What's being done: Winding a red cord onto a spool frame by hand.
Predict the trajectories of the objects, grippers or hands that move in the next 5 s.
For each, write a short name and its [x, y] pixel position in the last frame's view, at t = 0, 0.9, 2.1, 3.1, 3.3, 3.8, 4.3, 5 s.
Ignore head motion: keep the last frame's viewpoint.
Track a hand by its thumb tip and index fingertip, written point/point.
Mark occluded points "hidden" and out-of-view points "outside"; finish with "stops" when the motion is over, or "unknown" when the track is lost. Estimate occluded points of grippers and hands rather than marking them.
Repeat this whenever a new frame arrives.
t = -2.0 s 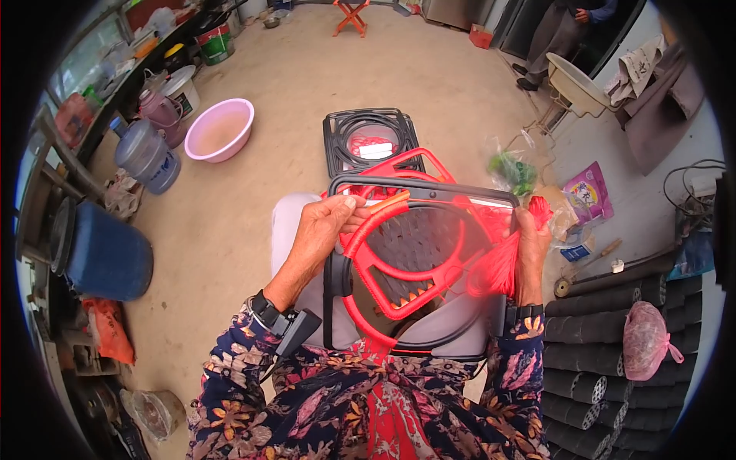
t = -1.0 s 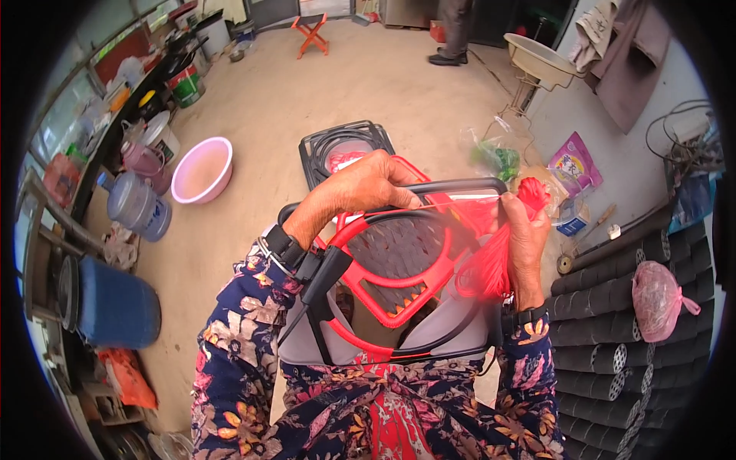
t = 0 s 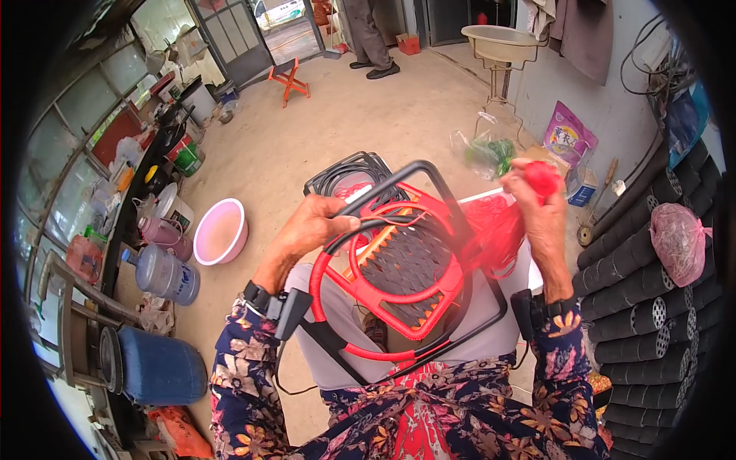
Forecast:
black square frame with partly red-wrapped inner ring: [394, 278] [437, 288] [450, 294] [460, 292] [462, 294] [455, 293] [454, 288] [442, 291]
bundle of red cord: [506, 219] [395, 254] [418, 256] [411, 278] [411, 277] [408, 263] [404, 263] [422, 264]
left hand: [357, 221]/[355, 226] [373, 275]/[378, 276] [390, 284]/[394, 287] [398, 290]/[402, 294] [396, 289]/[401, 294] [393, 292]/[398, 295] [390, 292]/[395, 294] [378, 294]/[384, 298]
right hand: [514, 176]/[514, 165] [371, 207]/[371, 212] [410, 251]/[418, 231] [401, 255]/[403, 245] [394, 251]/[399, 245] [448, 264]/[444, 254] [400, 280]/[399, 265] [447, 270]/[447, 250]

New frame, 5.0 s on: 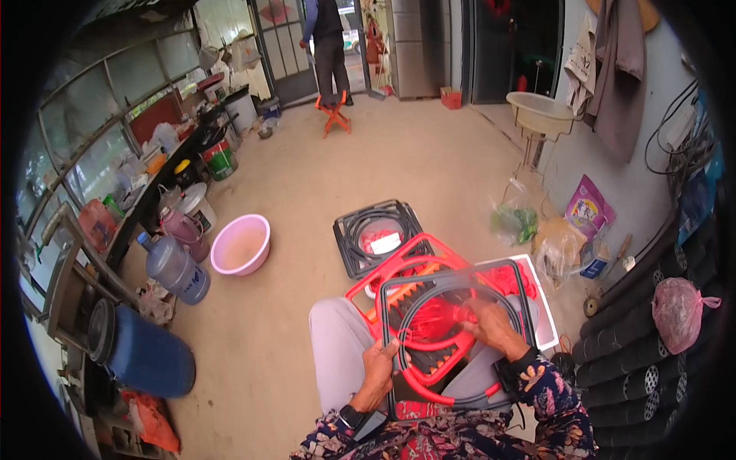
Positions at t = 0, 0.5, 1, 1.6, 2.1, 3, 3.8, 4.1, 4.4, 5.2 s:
bundle of red cord: [442, 319] [470, 310] [508, 362] [524, 336] [531, 318] [487, 293] [437, 395] [427, 377] [414, 328] [418, 321]
left hand: [396, 339]/[401, 344] [400, 339]/[405, 340] [403, 340]/[406, 337] [401, 333]/[405, 332] [400, 331]/[406, 330] [405, 332]/[407, 334] [402, 335]/[403, 337] [406, 334]/[407, 335] [405, 333]/[409, 325] [405, 339]/[411, 336]
right hand: [464, 326]/[467, 308] [486, 279]/[472, 281] [534, 326]/[512, 336] [555, 291]/[534, 298] [571, 275]/[547, 273] [486, 271]/[487, 250] [449, 383]/[417, 377] [435, 378]/[421, 369] [419, 293]/[404, 308] [426, 304]/[421, 316]

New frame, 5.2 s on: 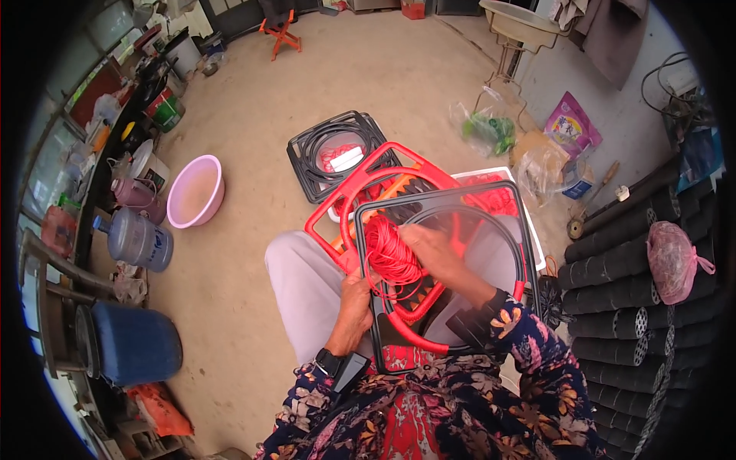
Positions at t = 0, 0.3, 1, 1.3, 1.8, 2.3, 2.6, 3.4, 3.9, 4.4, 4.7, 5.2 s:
bundle of red cord: [391, 251] [389, 254] [427, 250] [430, 264] [455, 242] [500, 243] [491, 243] [481, 232] [438, 248] [489, 230] [517, 246] [528, 214]
right hand: [398, 231]/[394, 244] [408, 240]/[405, 217] [452, 263]/[456, 236] [452, 274]/[460, 248] [493, 219]/[470, 212] [512, 228]/[527, 217] [495, 223]/[512, 205] [508, 204]/[508, 200] [439, 240]/[446, 226] [495, 224]/[509, 202] [546, 218]/[550, 204] [546, 198]/[557, 168]

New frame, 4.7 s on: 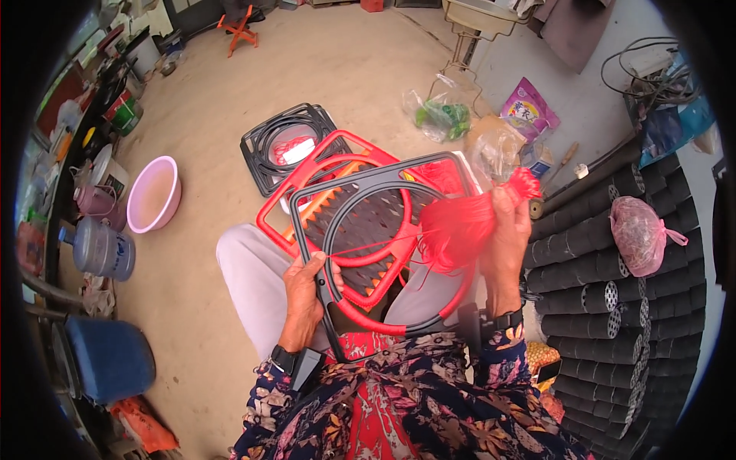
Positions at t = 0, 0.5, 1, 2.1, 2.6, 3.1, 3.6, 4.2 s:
black square frame with partly red-wrapped inner ring: [393, 255] [397, 259] [400, 258] [394, 256] [395, 249] [402, 248] [397, 252] [371, 246]
bundle of red cord: [469, 223] [475, 187] [323, 220] [353, 231] [354, 230] [335, 211] [445, 263] [580, 304]
left hand: [321, 253]/[324, 256] [328, 249]/[331, 253] [331, 250]/[334, 252] [329, 252]/[333, 256] [329, 255]/[333, 256] [330, 255]/[335, 257] [325, 254]/[330, 255] [297, 260]/[301, 255]
right hand: [497, 193]/[502, 179] [493, 169]/[504, 140] [343, 230]/[325, 209] [385, 206]/[381, 201] [350, 206]/[338, 230] [361, 179]/[351, 184] [478, 222]/[450, 227] [607, 271]/[593, 275]

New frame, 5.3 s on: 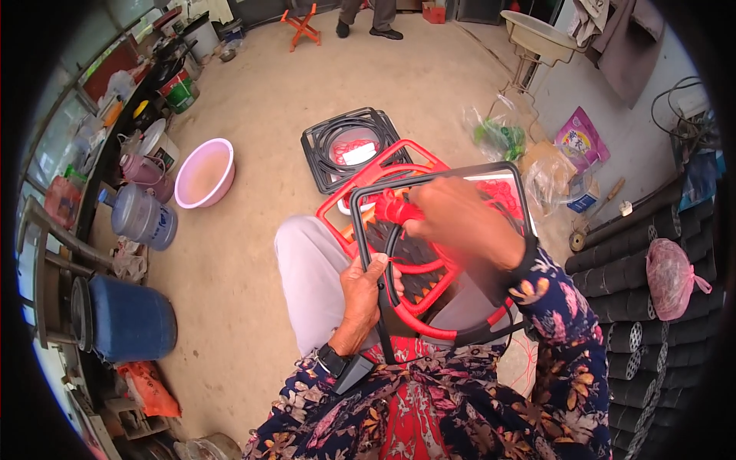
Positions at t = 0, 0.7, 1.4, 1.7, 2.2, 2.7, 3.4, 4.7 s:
black square frame with partly red-wrapped inner ring: [444, 260] [451, 266] [444, 263] [444, 263] [444, 263] [439, 259] [444, 260] [415, 218]
bundle of red cord: [403, 213] [401, 245] [397, 246] [397, 249] [395, 248] [494, 253] [614, 325] [643, 291]
left hand: [383, 254]/[385, 257] [387, 261]/[392, 257] [383, 261]/[389, 257] [382, 262]/[386, 256] [382, 263]/[388, 261] [374, 261]/[377, 264] [375, 247]/[384, 242] [345, 231]/[350, 229]
right hand: [416, 221]/[429, 208] [424, 220]/[422, 224] [436, 243]/[418, 233] [448, 211]/[434, 210] [380, 239]/[373, 242] [501, 249]/[500, 231] [633, 293]/[623, 295] [668, 251]/[659, 250]

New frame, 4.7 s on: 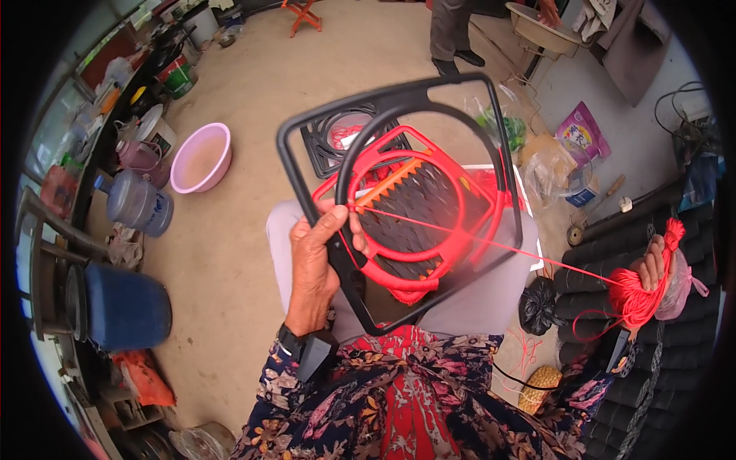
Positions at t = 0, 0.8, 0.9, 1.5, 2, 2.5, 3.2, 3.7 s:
black square frame with partly red-wrapped inner ring: [414, 198] [345, 206] [349, 216] [340, 228] [341, 233] [340, 237] [342, 239] [348, 239]
bundle of red cord: [644, 285] [587, 260] [536, 248] [427, 239] [427, 247] [454, 232] [648, 305] [672, 234]
left hand: [341, 210]/[346, 208] [378, 239]/[369, 233] [399, 244]/[391, 239] [401, 248]/[401, 250] [406, 249]/[404, 253] [409, 257]/[408, 261] [409, 265]/[406, 267] [415, 276]/[415, 280]
right hand: [669, 246]/[661, 245] [608, 224]/[599, 231] [537, 218]/[531, 222] [405, 246]/[407, 226] [431, 255]/[447, 220] [473, 231]/[483, 214] unknown

